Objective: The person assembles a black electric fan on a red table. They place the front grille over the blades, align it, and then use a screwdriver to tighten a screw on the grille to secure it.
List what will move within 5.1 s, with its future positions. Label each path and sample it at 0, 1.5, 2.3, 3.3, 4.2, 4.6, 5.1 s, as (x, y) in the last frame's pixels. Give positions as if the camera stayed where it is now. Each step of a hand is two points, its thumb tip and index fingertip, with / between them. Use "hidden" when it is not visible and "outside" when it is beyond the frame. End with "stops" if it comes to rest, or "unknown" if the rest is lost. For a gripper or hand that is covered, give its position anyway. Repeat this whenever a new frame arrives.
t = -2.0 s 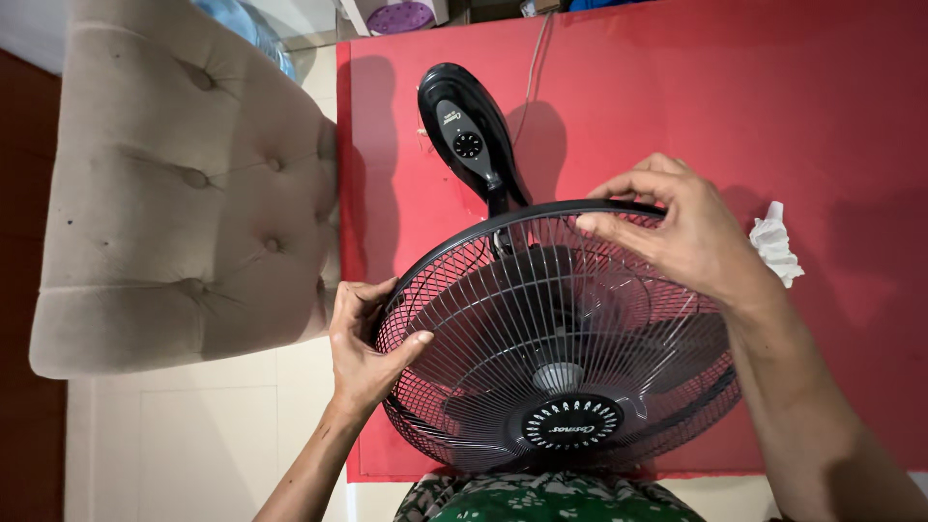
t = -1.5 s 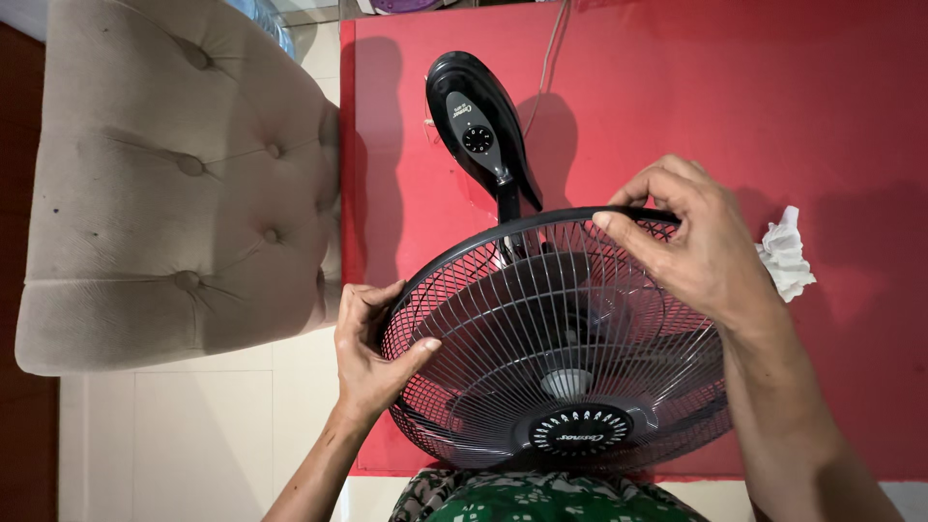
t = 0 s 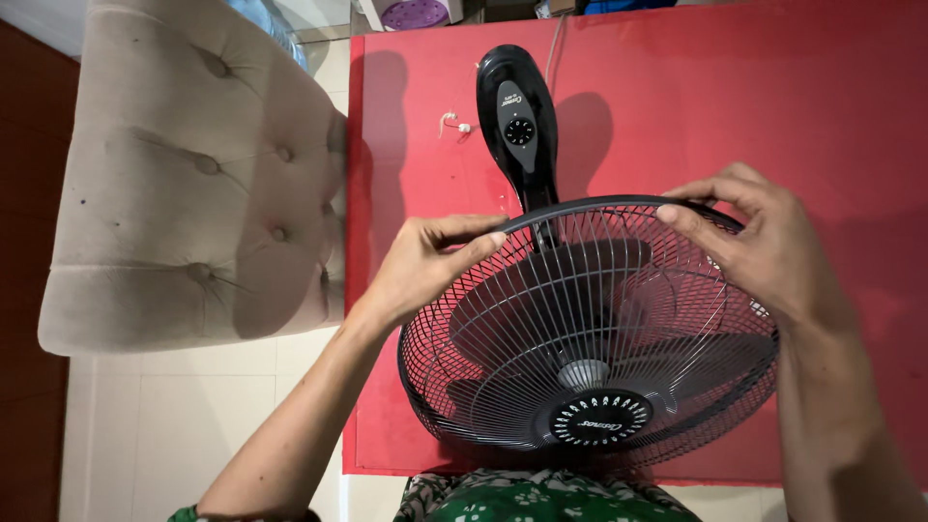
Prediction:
black electric fan with wire grille: (580, 322) (585, 363) (586, 359) (583, 353) (595, 340) stops
left hand: (498, 240)/(503, 216) (488, 256)/(492, 260) (508, 258)/(488, 253) (507, 307)/(478, 257) (485, 282)/(502, 246) (491, 298)/(491, 242) (511, 335)/(447, 235)
right hand: (662, 215)/(668, 194) (629, 302)/(629, 231) (572, 229)/(583, 215) (577, 309)/(572, 221) (644, 280)/(629, 205) (644, 281)/(630, 203) (641, 272)/(630, 182)

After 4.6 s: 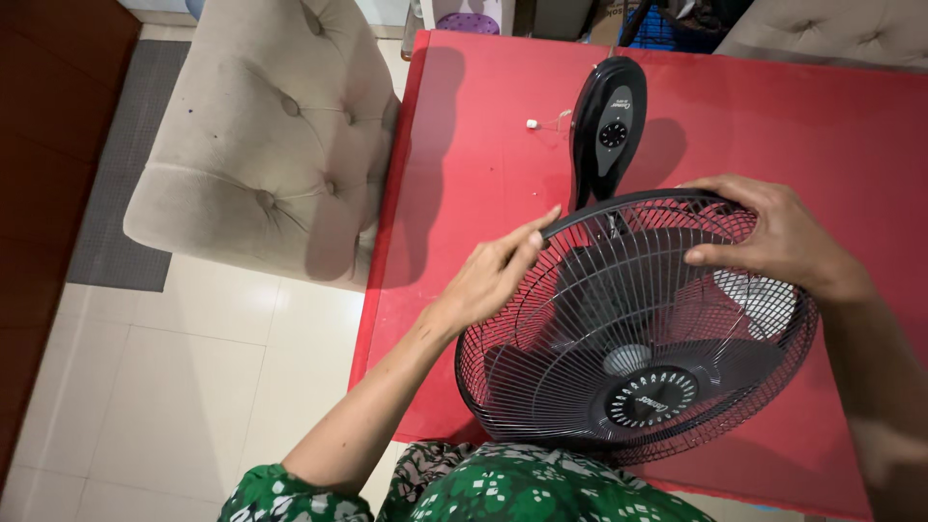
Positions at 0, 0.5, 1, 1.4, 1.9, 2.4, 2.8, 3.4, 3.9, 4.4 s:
black electric fan with wire grille: (632, 312) (634, 310) (613, 299) (605, 291) (561, 278) (545, 266) (551, 252) (567, 230) (571, 222) (570, 219)
left hand: (550, 253)/(550, 207) (564, 289)/(512, 193) (546, 283)/(509, 218) (529, 275)/(501, 232) (457, 261)/(460, 233) (400, 259)/(421, 253) (400, 247)/(420, 252) (425, 228)/(451, 225) (432, 231)/(428, 215) (436, 253)/(436, 247)
right hand: (686, 266)/(684, 196) (685, 258)/(692, 175) (854, 257)/(778, 240) (861, 237)/(770, 237) (813, 324)/(767, 290) (721, 288)/(738, 239) (724, 242)/(745, 231) (735, 241)/(791, 201) (749, 319)/(760, 291) (732, 295)/(763, 276)

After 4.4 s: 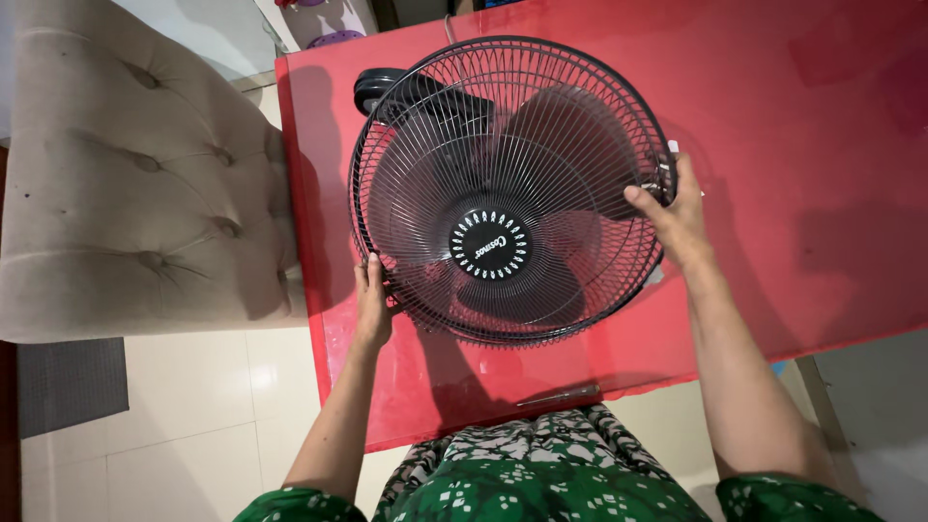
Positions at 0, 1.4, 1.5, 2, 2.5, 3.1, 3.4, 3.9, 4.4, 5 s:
black electric fan with wire grille: (510, 188) (488, 170) (488, 169) (484, 169) (484, 169) (484, 169) (506, 164) (534, 180) (568, 197) (567, 216)
small clear-handled screwdriver: (560, 396) (624, 339) (678, 320) (748, 266) (790, 228) (830, 164) (818, 152) (745, 157) (720, 167) (726, 158)
left hand: (369, 255)/(376, 252) (351, 228)/(344, 225) (352, 211)/(325, 207) (463, 183)/(383, 154) (514, 203)/(425, 190) (672, 244)/(575, 238) (702, 229)/(627, 199) (665, 224)/(606, 200) (653, 227)/(594, 205) (637, 233)/(583, 213)
right hand: (625, 189)/(652, 164) (607, 343)/(609, 332) (652, 322)/(654, 314) (718, 278)/(720, 262) (754, 250)/(745, 233) (773, 193)/(765, 180) (772, 180)/(757, 169) (737, 176)/(720, 169) (722, 175)/(711, 174) (718, 172)/(713, 167)

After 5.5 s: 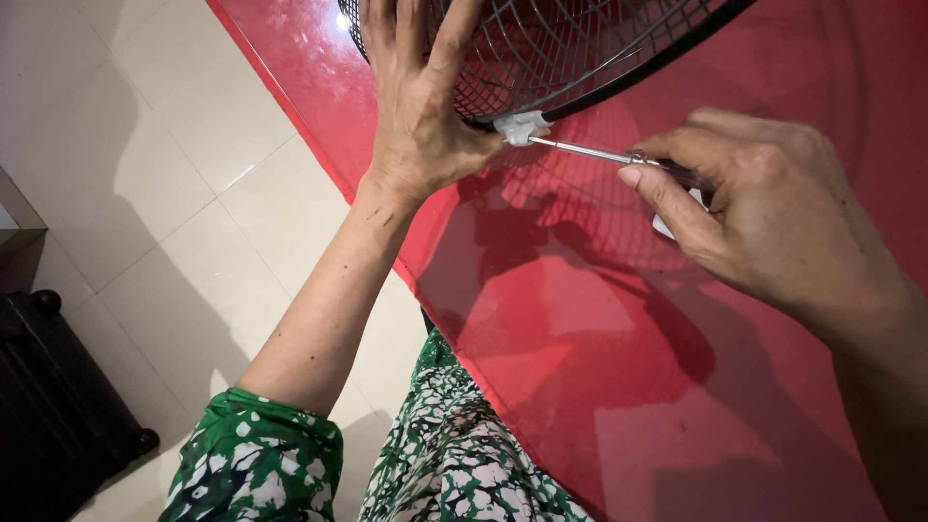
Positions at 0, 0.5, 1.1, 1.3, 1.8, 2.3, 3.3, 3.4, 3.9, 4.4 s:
black electric fan with wire grille: (544, 43) (554, 48) (556, 48) (559, 48) (554, 47) (548, 48) (551, 35) (555, 33) (588, 28) (588, 17)
small clear-handled screwdriver: (626, 160) (628, 156) (627, 153) (628, 154) (624, 152) (614, 154) (602, 142) (604, 141) (606, 145) (595, 153)
left hand: (519, 128)/outside (513, 136)/outside (510, 133)/outside (514, 135)/outside (494, 124)/outside (518, 132)/outside (515, 122)/outside (515, 118)/outside (528, 123)/outside (526, 122)/outside
right hand: (632, 174)/(643, 164) (637, 170)/(643, 163) (639, 171)/(646, 159) (638, 170)/(645, 158) (631, 166)/(639, 155) (625, 170)/(633, 168) (606, 160)/(640, 154) (607, 165)/(646, 157) (630, 164)/(650, 133) (598, 163)/(640, 162)

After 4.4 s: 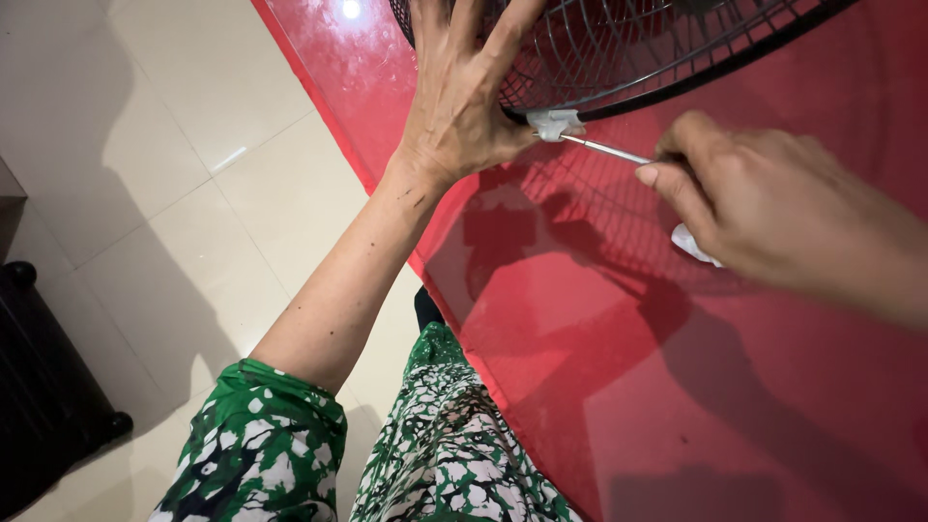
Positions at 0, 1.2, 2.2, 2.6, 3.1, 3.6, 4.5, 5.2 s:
black electric fan with wire grille: (609, 43) (630, 36) (632, 14) (620, 12) (609, 5) (637, 40) (669, 24) (657, 38)
small clear-handled screwdriver: (641, 161) (629, 152) (617, 158) (632, 159) (629, 145) (598, 238) (606, 270) (606, 270)
left hand: (566, 131)/outside (567, 124)/outside (570, 116)/outside (575, 115)/outside (586, 115)/outside (584, 159)/outside outside outside
right hand: (646, 169)/(685, 172) (664, 207)/(694, 178) (655, 175)/(688, 185) (652, 157)/(661, 193) (655, 165)/(677, 147) (597, 245)/(604, 227) outside outside

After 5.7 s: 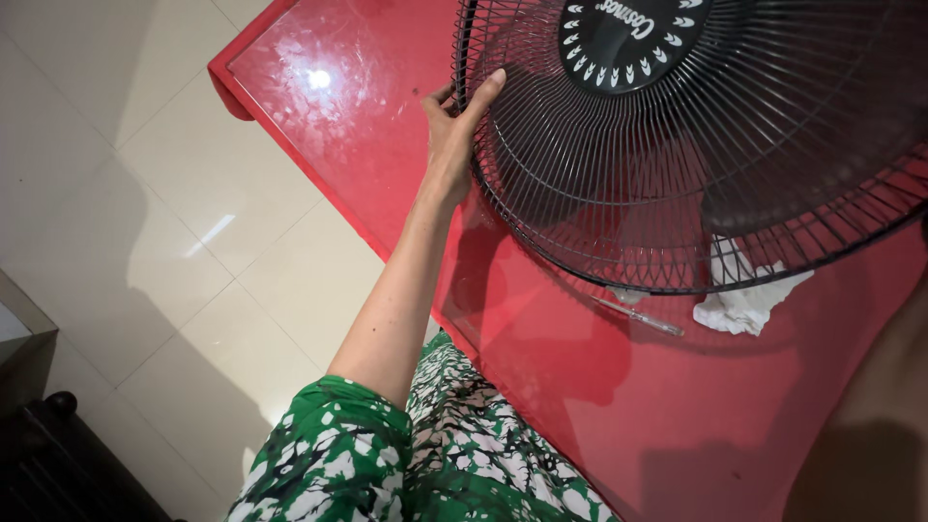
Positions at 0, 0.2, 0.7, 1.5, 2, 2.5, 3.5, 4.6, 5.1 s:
black electric fan with wire grille: (682, 116) (680, 113) (669, 116) (671, 108) (673, 102) (684, 105) (682, 95) (637, 125) (620, 140)
small clear-handled screwdriver: (639, 316) (639, 316) (639, 316) (639, 316) (639, 316) (639, 316) (639, 316) (697, 305) (687, 288)
left hand: (494, 84)/(448, 88) (493, 84)/(449, 92) (479, 84)/(484, 92) (469, 88)/(485, 103) (476, 96)/(446, 104) (485, 88)/(449, 91) (492, 96)/(426, 88) (581, 254)/(602, 259) (589, 245)/(603, 247)
right hand: (885, 76)/(890, 53) (887, 80)/(893, 54) (891, 80)/(893, 40) (914, 54)/outside (909, 56)/outside (887, 56)/(887, 32) outside (710, 320)/(691, 307) (694, 298)/(680, 298)

